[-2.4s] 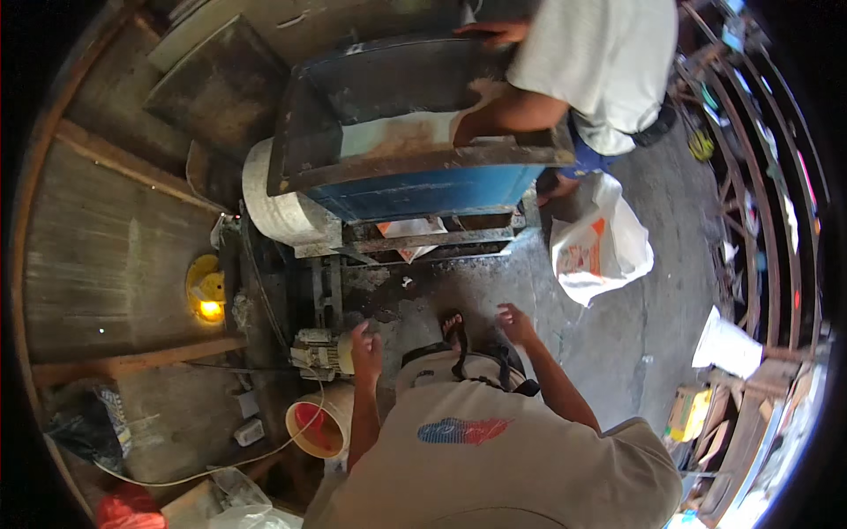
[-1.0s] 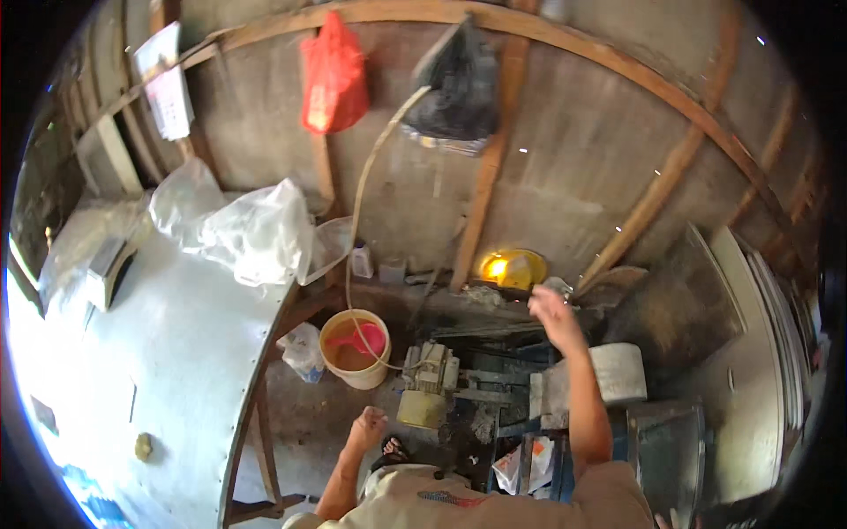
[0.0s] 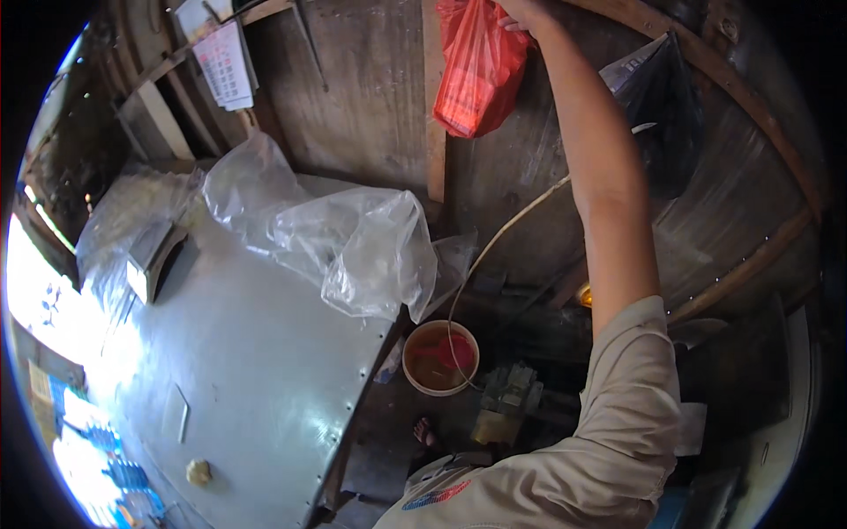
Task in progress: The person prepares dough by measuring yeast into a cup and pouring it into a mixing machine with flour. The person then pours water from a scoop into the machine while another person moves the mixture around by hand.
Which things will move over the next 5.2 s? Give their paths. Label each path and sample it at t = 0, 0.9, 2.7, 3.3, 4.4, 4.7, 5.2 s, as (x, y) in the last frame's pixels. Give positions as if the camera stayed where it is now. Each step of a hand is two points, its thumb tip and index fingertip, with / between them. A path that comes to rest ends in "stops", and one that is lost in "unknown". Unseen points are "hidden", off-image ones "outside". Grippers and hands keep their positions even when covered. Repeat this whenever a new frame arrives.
red plastic bag: (478, 69) (494, 65) (204, 479) (216, 498) stops
left hand: (373, 446)/(374, 450) (359, 419)/(362, 423) outside outside outside outside outside
right hand: outside outside (136, 448)/(135, 450) (153, 494)/(150, 489) outside/(137, 521) (149, 524)/(142, 516) (161, 495)/(149, 485)

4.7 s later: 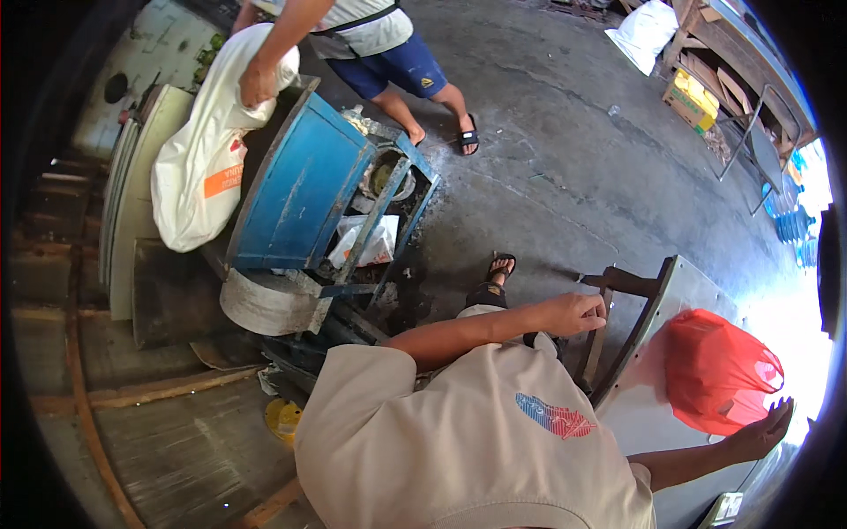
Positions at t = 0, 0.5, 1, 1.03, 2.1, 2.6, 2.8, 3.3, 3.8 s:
red plastic bag: (717, 373) (717, 373) (722, 379) (720, 377) (695, 367) (701, 372) (703, 380) (704, 378) (711, 392)
left hand: (602, 325)/(600, 315) (653, 330)/(651, 326) (768, 371)/(769, 363) (767, 369)/(766, 366) (688, 318)/(702, 305) (619, 317)/(627, 294) (696, 396)/(731, 364) (722, 380)/(737, 369) (732, 370)/(742, 359)
right hand: (786, 407)/(791, 400) (753, 438)/(763, 435) (723, 409)/(726, 404) (716, 407)/(718, 405) (701, 382)/(696, 392) (688, 388)/(698, 383) (710, 418)/(722, 411) (702, 412)/(701, 406) (711, 432)/(711, 432)

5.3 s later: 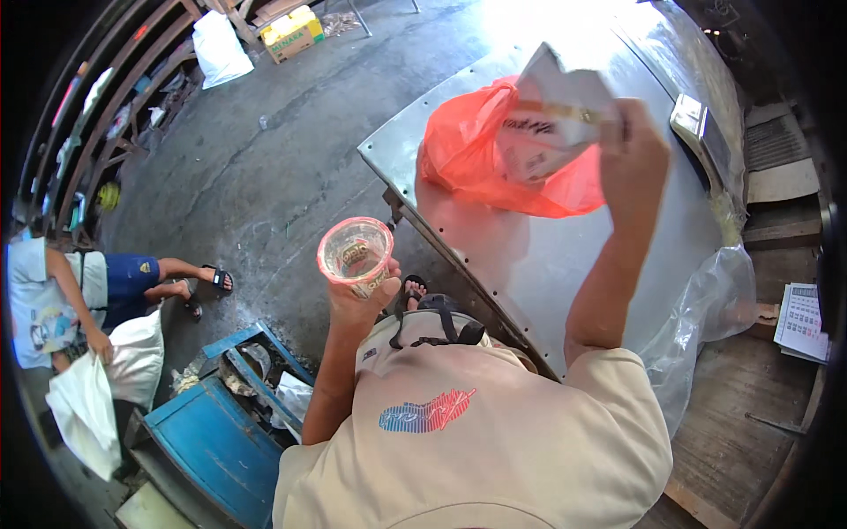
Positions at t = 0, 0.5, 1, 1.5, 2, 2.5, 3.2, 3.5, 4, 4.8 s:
white and gold Mauri-pan yeast packet: (556, 119) (409, 49) (221, 248) (173, 304) (146, 323) (123, 344) (105, 416) (116, 447) (136, 486) (131, 483)
clear plastic cup with red rim: (356, 254) (287, 242) (251, 318) (207, 367) (176, 384) (157, 410) (147, 434) (154, 455) (170, 479) (167, 478)
left hand: (400, 280)/(383, 250) (337, 286)/(298, 193) (300, 342)/(264, 303) (235, 373)/(209, 348) (193, 387)/(170, 369) (166, 402)/(147, 409) (152, 427)/(142, 438) (162, 453)/(151, 463) (173, 477)/(164, 480) (169, 473)/(164, 479)
right hand: (611, 113)/(616, 117) outside (202, 165)/(206, 164) (198, 324)/(180, 278) (167, 344)/(166, 336) (122, 333)/(123, 341) (98, 407)/(89, 390) (107, 442)/(94, 422) (127, 481)/(108, 462) (124, 479)/(103, 461)

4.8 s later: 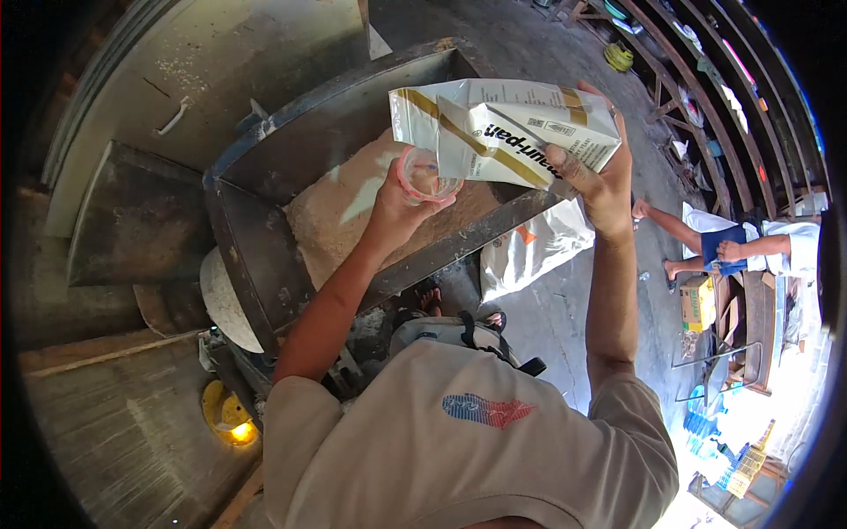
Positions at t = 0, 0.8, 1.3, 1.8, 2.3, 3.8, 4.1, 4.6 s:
right hand: (546, 151)/(579, 90) (554, 152)/(592, 88) (561, 149)/(605, 78) (556, 145)/(597, 72) (555, 149)/(596, 69) (550, 149)/(591, 57) (540, 150)/(579, 55) (545, 150)/(584, 56)

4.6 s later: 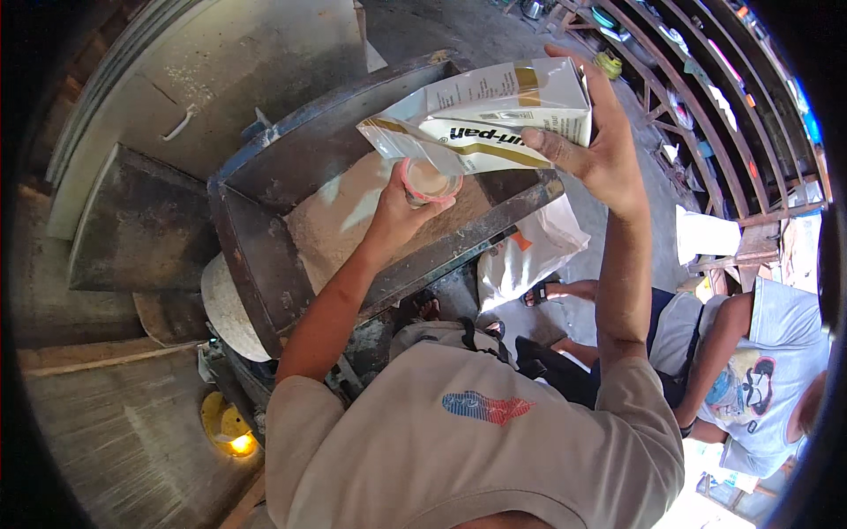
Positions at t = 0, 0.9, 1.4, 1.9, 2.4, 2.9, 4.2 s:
white and gold Mauri-pan yeast packet: (483, 118) (476, 111) (472, 105) (464, 85) (428, 79) (426, 89) (460, 117)
clear plastic cup with red rim: (431, 180) (438, 183) (440, 179) (429, 171) (407, 167) (406, 168) (400, 163)
left hand: (449, 203)/(424, 163) (458, 204)/(432, 160) (461, 204)/(437, 162) (459, 198)/(434, 156) (435, 193)/(422, 161) stops
right hand: (522, 138)/(551, 54) (509, 137)/(522, 33) (515, 118)/(524, 6) (507, 99)/outside (462, 86)/outside (466, 74)/(489, 1) (510, 125)/(547, 68)

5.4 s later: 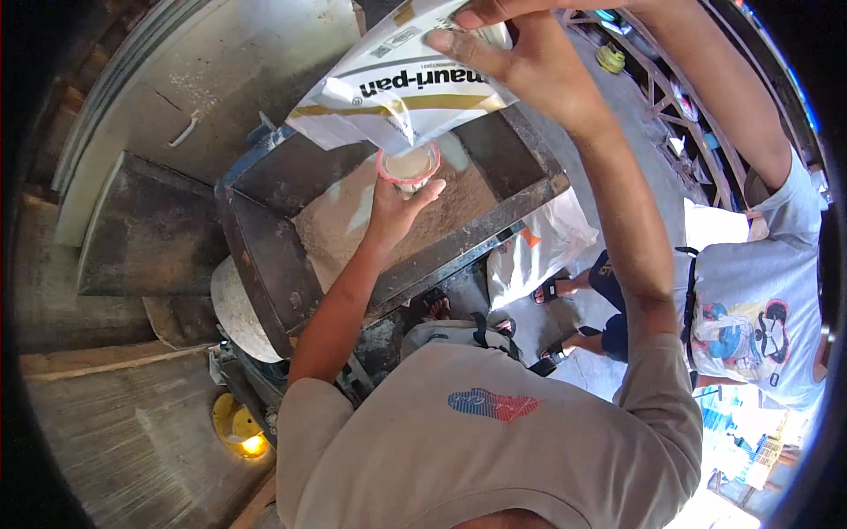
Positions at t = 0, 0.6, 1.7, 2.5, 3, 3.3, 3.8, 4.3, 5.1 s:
white and gold Mauri-pan yeast packet: (404, 82) (498, 148) (498, 148) (498, 148) (498, 148) (498, 148) hidden hidden hidden
clear plastic cup with red rim: (408, 164) (414, 166) (424, 174) (409, 170) (411, 166) (385, 156) (357, 176) (343, 199) (357, 175)
left hand: (440, 187)/(419, 158) (444, 188)/(413, 152) (452, 202)/(429, 168) (434, 194)/(421, 169) (437, 188)/(424, 166) (416, 175)/(405, 161) (364, 195)/(348, 176) (331, 212)/(324, 189) (349, 187)/(337, 183)
right hand: (439, 44)/(439, 13) (530, 141)/(555, 91) (519, 224)/(528, 193) (512, 223)/(522, 193) (503, 212)/(511, 192) (505, 211)/(513, 195) (505, 212)/(510, 195) (508, 211)/(511, 196) (513, 225)/(522, 206)

